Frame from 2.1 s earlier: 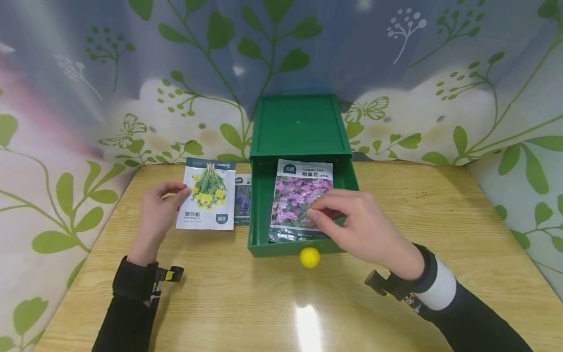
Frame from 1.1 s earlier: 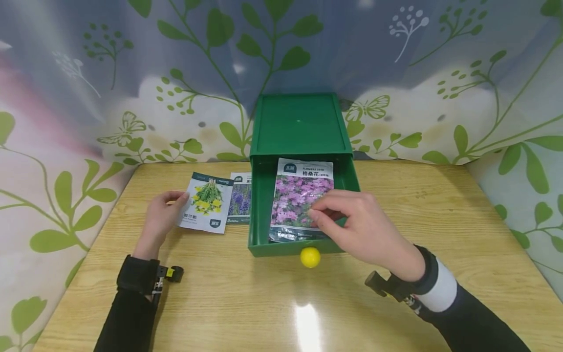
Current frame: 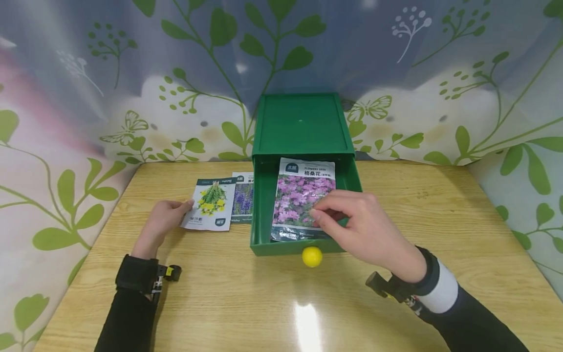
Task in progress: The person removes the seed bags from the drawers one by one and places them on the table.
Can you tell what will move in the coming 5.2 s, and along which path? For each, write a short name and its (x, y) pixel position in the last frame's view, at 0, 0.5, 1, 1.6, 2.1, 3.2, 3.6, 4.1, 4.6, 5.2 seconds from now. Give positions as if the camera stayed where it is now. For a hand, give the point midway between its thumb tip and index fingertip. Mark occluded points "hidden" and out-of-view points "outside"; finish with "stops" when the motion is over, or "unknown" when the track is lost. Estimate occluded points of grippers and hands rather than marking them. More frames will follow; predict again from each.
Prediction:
seed packet with purple-pink cosmos flowers: (304, 198) (304, 198) (304, 198) (304, 198) (304, 198) (306, 194) (301, 204) (288, 207) (266, 201) (213, 188)
left hand: (197, 205) (198, 193) (247, 181) (289, 198) (285, 200) (281, 189) (275, 197) (263, 202) (241, 198) (190, 188)
right hand: (311, 216) (316, 209) (322, 195) (329, 204) (322, 203) (323, 188) (321, 202) (311, 214) stops

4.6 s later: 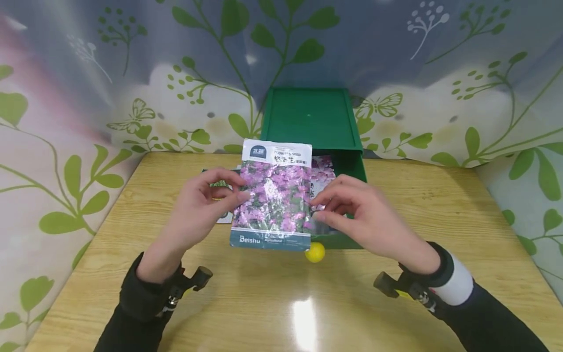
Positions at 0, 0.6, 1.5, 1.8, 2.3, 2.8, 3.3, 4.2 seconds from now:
seed packet with purple-pink cosmos flowers: (274, 196) (219, 180) (185, 189) (183, 192) stops
left hand: (247, 191) (196, 179) (172, 181) (170, 183) (168, 185) (176, 182) (232, 172) (282, 202)
right hand: (314, 212) (317, 211) (315, 213) (316, 213) (317, 213) (325, 203) (327, 194) (329, 194)

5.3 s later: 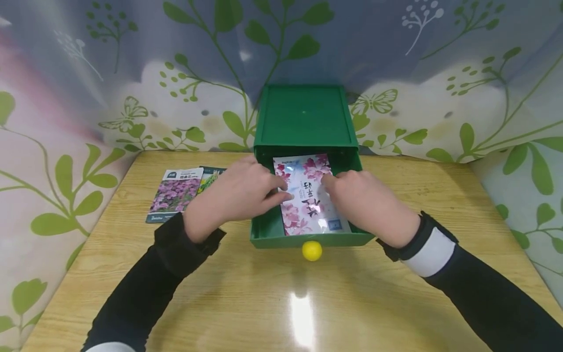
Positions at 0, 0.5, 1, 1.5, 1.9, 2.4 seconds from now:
white seed packet with pink blossoms and calligraphy: (307, 194) (309, 191) (308, 190) (309, 187) (303, 197) (257, 185)
left hand: (284, 197) (289, 187) (286, 167) (277, 173) (272, 182) (229, 173)
right hand: (327, 192) (324, 192) (322, 187) (328, 177) (331, 188) (312, 205)

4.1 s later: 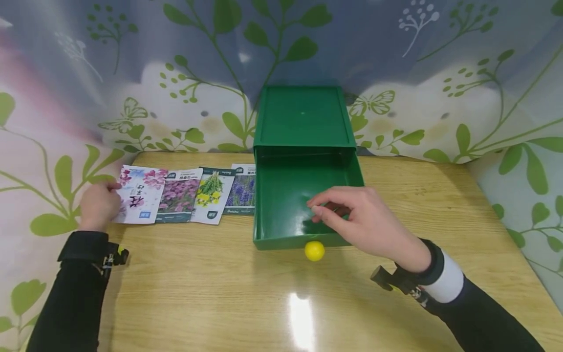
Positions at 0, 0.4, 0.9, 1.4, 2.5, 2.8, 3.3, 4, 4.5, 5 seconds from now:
green drawer with yellow knob: (310, 199) (310, 199) (310, 199) (310, 199) (306, 187) (307, 179) (305, 168) (304, 163) stops
left hand: (125, 189) (127, 194) (151, 170) (233, 148) (253, 149) (251, 149) (251, 150) (263, 154) stops
right hand: (309, 209) (310, 210) (317, 226) (317, 255) (301, 230) (301, 213) (300, 190) (301, 181) (305, 178) (305, 175)

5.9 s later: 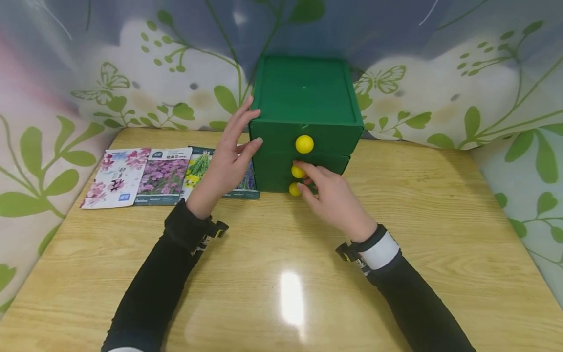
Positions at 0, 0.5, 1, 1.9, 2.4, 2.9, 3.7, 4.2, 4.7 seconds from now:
green drawer with yellow knob: (300, 167) (300, 173) (300, 177) (301, 192) (300, 200) stops
left hand: (261, 129) (261, 129) (261, 129) (261, 129) (261, 129) (261, 130) (284, 193) (290, 217) (274, 198)
right hand: (295, 176) (295, 186) (294, 199) (298, 238) (297, 254) (297, 255) (326, 200) (311, 205) (310, 207)

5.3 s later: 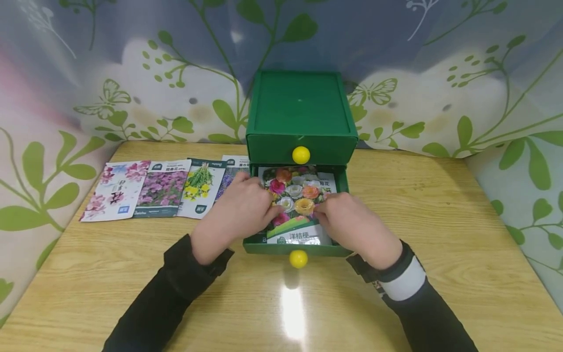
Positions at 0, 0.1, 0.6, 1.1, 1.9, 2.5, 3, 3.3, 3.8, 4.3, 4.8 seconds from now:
seed packet with multicoloured rose-like lisianthus: (294, 205) (293, 205) (296, 204) (305, 203) (328, 212) (399, 146) (411, 145) (388, 161) (364, 181) (361, 186) (359, 188)
left hand: (271, 213) (272, 212) (280, 194) (282, 190) (294, 204) (296, 193) (292, 191) (291, 190) (291, 191) (293, 198) (292, 217)
right hand: (314, 214) (314, 214) (313, 210) (325, 192) (349, 207) (416, 149) (426, 145) (399, 157) (367, 176) (355, 180) (362, 167)

